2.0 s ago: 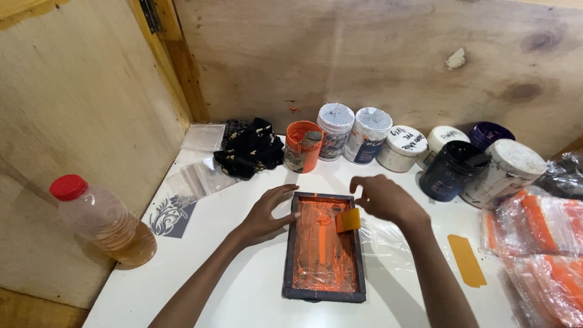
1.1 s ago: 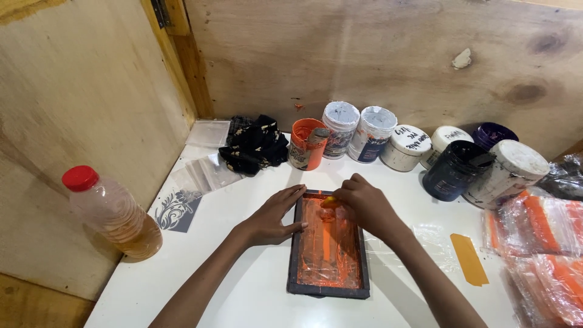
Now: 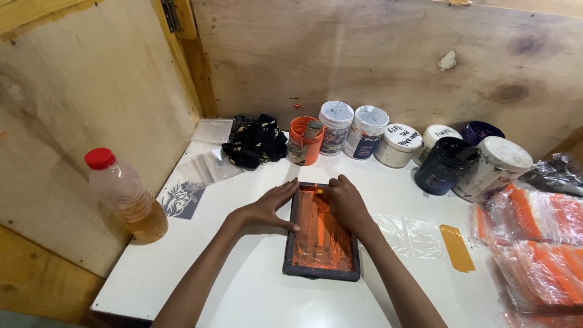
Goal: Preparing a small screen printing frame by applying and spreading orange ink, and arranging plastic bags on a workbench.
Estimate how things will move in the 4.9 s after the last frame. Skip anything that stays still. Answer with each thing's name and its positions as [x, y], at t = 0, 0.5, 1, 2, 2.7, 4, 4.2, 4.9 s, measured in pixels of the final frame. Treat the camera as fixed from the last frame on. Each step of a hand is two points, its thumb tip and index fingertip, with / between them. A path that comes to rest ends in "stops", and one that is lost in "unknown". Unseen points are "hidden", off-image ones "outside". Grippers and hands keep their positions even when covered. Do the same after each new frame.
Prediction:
small yellow squeegee: [322, 191] [320, 201] [317, 212] [318, 211] [317, 239] [319, 195] [318, 197] [316, 225]
left hand: [300, 234]/[299, 181] [301, 233]/[298, 182] [305, 229]/[300, 193] [305, 233]/[298, 203] stops
right hand: [323, 196]/[322, 197] [327, 202]/[322, 203] [325, 213]/[320, 215] [321, 214]/[320, 213] [323, 241]/[324, 241] [323, 199]/[318, 195] [320, 199]/[317, 197] [325, 227]/[321, 225]

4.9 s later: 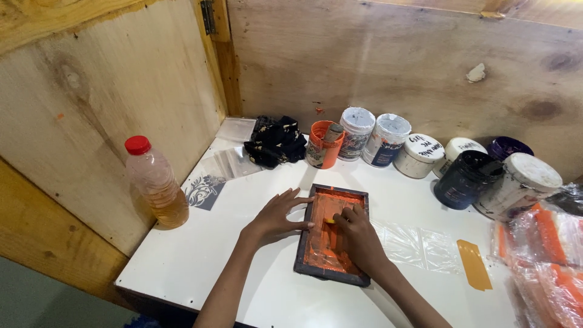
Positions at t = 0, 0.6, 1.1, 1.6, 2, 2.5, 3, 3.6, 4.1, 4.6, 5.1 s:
small yellow squeegee: [331, 222] [339, 244] [363, 206] stops
left hand: [317, 227]/[314, 199] [314, 227]/[314, 198] [315, 211]/[306, 190] [316, 214]/[291, 235] [312, 216]/[308, 201] [310, 217]/[310, 211] [312, 217]/[308, 209] [313, 215]/[308, 205] [312, 215]/[309, 209] [310, 216]/[306, 203] [310, 215]/[309, 211]
right hand: [339, 225]/[336, 223] [347, 244]/[344, 248] [365, 206]/[367, 194] [374, 208]/[377, 195] [369, 234]/[367, 209] [368, 235]/[364, 211] stops

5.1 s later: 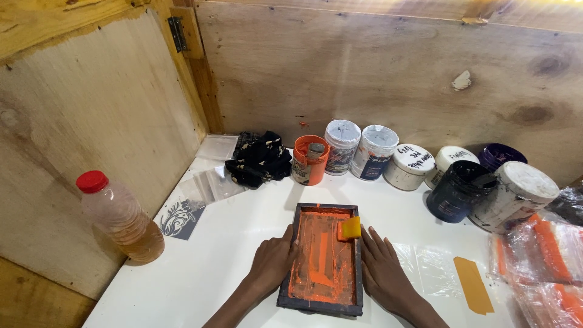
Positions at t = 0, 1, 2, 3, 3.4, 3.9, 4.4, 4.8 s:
black screen printing frame with orange ink: [323, 258] [323, 257] [274, 228] [261, 220] [266, 223] [338, 250] [345, 253] [345, 254]
small yellow squeegee: [349, 229] [349, 229] [300, 196] [280, 185] [287, 188] [363, 226] [370, 229] [369, 230]
left hand: [296, 241]/[296, 236] [295, 241]/[295, 236] [247, 217]/[249, 217] [228, 214]/[233, 215] [234, 215]/[238, 208] [294, 245]/[301, 223] [317, 238]/[316, 238] [318, 239]/[316, 237]
right hand: [359, 261]/[354, 235] [358, 261]/[354, 234] [358, 260]/[357, 232] [318, 305]/[301, 277] [338, 291]/[318, 270] [369, 268]/[374, 240] [377, 268]/[381, 243] [376, 270]/[380, 244]

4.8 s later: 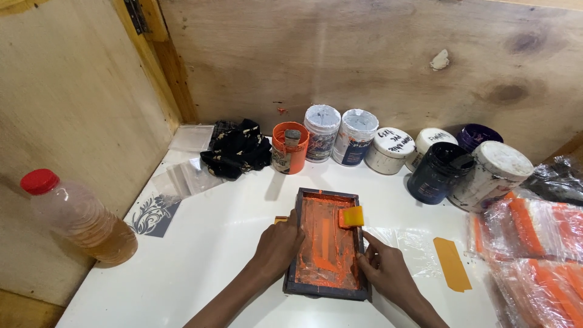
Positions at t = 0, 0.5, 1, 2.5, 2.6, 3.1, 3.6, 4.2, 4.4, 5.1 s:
small yellow squeegee: [351, 217] [351, 218] [350, 219] [348, 216] [346, 215] [339, 203] [335, 205] [331, 260] [333, 267] [334, 256]
left hand: [299, 229]/[298, 227] [301, 229]/[300, 227] [295, 234]/[297, 232] [294, 221]/[300, 201] stops
right hand: [359, 256]/[362, 230] [358, 257]/[361, 231] [358, 258]/[361, 232] [347, 217]/[356, 203] [347, 214]/[353, 204] [345, 203]/[341, 194] [336, 205]/[333, 199] [335, 255]/[325, 243] [338, 260]/[327, 252] [341, 253]/[330, 250]

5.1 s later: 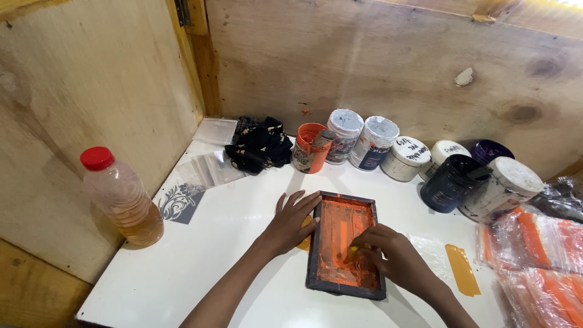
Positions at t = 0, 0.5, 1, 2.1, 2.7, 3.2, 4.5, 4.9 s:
small yellow squeegee: [352, 253] [345, 268] [345, 268] [343, 219] [351, 210] [351, 237] [358, 206] [342, 204]
right hand: [362, 249]/[352, 246] [350, 261]/[344, 254] [344, 268]/[343, 251] [342, 216]/[345, 206] [350, 208]/[357, 198] [354, 234]/[350, 222] [359, 207]/[363, 198] [346, 206]/[344, 205]

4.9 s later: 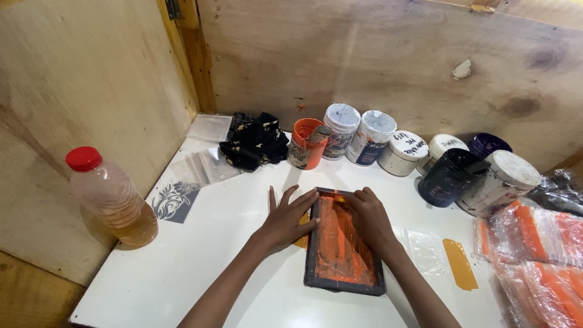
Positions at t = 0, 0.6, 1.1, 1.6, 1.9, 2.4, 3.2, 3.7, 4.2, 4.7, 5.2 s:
black screen printing frame with orange ink: [345, 241] [345, 241] [345, 241] [345, 241] [345, 241] [346, 239] [383, 231] [408, 220] [394, 225] [385, 227] [378, 231]
small yellow squeegee: [341, 200] [339, 238] [343, 266] [365, 220] [367, 219] [369, 221] [392, 214] [416, 206] [401, 210] [391, 214] [394, 214]
left hand: [321, 220]/[319, 196] [320, 219]/[318, 192] [321, 219]/[316, 191] [306, 213]/[309, 212] [307, 211]/[308, 210] [310, 210]/[308, 213] [309, 209]/[309, 208] [311, 209]/[310, 208] [311, 207]/[311, 205] [313, 229]/[308, 204] [306, 225]/[298, 200]
right hand: [344, 202]/[342, 201] [352, 240]/[344, 236] [352, 269]/[340, 262] [371, 219]/[376, 209] [372, 231]/[375, 205] [372, 232]/[369, 216] [397, 229]/[393, 206] [422, 220]/[420, 200] [405, 223]/[403, 201] [396, 230]/[393, 209] [399, 228]/[395, 207]

